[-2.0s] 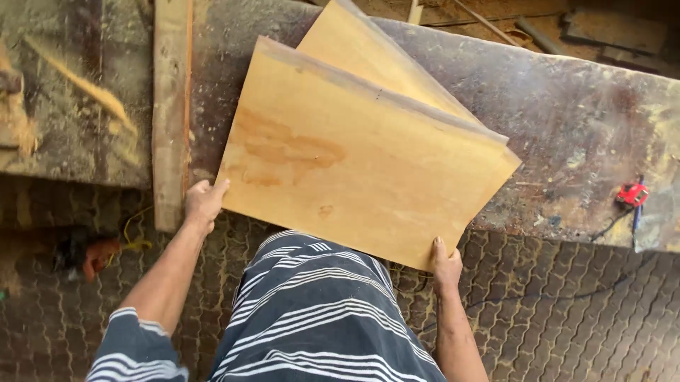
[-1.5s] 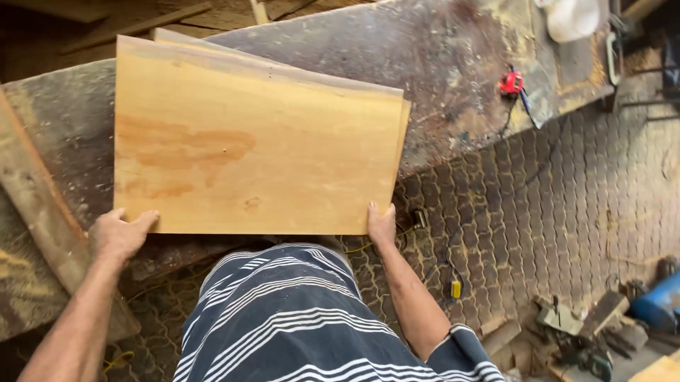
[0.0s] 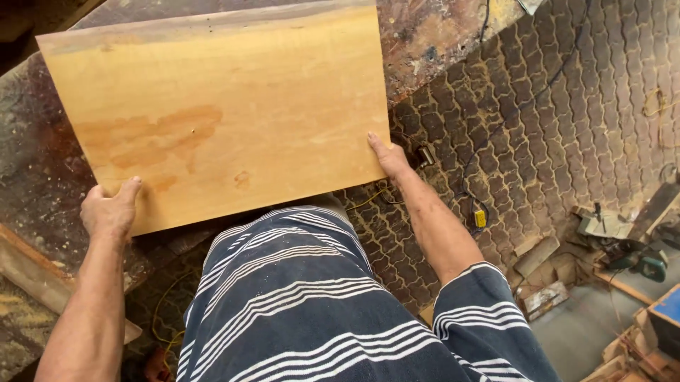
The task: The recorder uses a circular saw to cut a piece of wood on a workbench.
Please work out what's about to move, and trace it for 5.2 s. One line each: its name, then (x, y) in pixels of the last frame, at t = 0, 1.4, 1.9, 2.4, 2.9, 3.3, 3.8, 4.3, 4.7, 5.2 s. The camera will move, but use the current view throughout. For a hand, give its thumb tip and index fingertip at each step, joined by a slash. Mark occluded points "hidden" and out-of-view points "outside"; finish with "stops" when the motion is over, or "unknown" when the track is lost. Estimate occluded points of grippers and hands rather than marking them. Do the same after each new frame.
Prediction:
yellow wooden board with orange stain: (228, 117) (263, 102) (272, 88) (265, 82) (239, 89) (85, 176) (81, 160) (178, 90) (247, 14) outside
left hand: (136, 180)/(121, 192) (119, 196)/(105, 211) (125, 197)/(114, 207) (119, 192)/(109, 203) (169, 211)/(139, 191) (164, 220)/(151, 206) (159, 221)/(148, 213) (154, 223)/(142, 215) (151, 207)/(134, 194) (217, 83)/(191, 91)
right hand: (369, 136)/(370, 145) (373, 189)/(382, 154) (393, 187)/(380, 152) (390, 178)/(379, 139) (393, 159)/(387, 117) (394, 144)/(385, 100) (392, 148)/(385, 103) (395, 159)/(388, 115) (384, 144)/(402, 103) (366, 92)/(373, 99)

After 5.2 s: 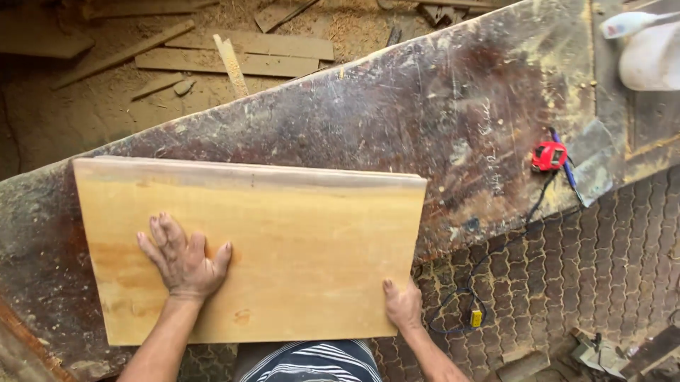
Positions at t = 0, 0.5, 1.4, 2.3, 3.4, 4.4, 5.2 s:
yellow wooden board with orange stain: (253, 258) (254, 266) (256, 235) (252, 276) stops
left hand: (228, 246)/(199, 245) (224, 248)/(195, 252) (229, 230)/(200, 224) (297, 374)/(287, 356) (345, 377)/(340, 378) (313, 363)/(305, 358) (303, 363)/(301, 361)
right hand: (383, 279)/(389, 274) (387, 288)/(396, 285) (394, 293)/(405, 284) outside (494, 293)/(494, 296) (465, 337)/(465, 336) (431, 345)/(432, 350)

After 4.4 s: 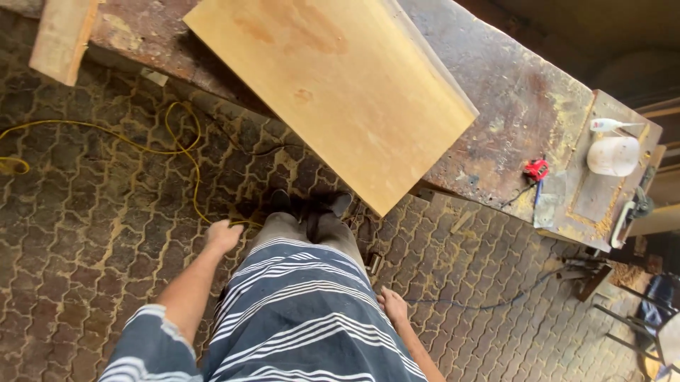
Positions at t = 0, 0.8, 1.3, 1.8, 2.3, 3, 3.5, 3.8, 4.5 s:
left hand: (242, 225)/(230, 222) (231, 219)/(222, 222) (248, 238)/(235, 244) (278, 235)/(270, 248) (219, 60)/(201, 67) (221, 26)/(192, 27) (247, 18)/(217, 12) (234, 24)/(206, 19) (268, 8)/outside
right hand: (383, 286)/(379, 290) (371, 261)/(366, 269) (377, 197)/(394, 175) (359, 153)/(383, 121) (359, 147)/(394, 119) (352, 133)/(384, 113) (357, 133)/(391, 115) (357, 134)/(394, 117) (366, 128)/(399, 117)

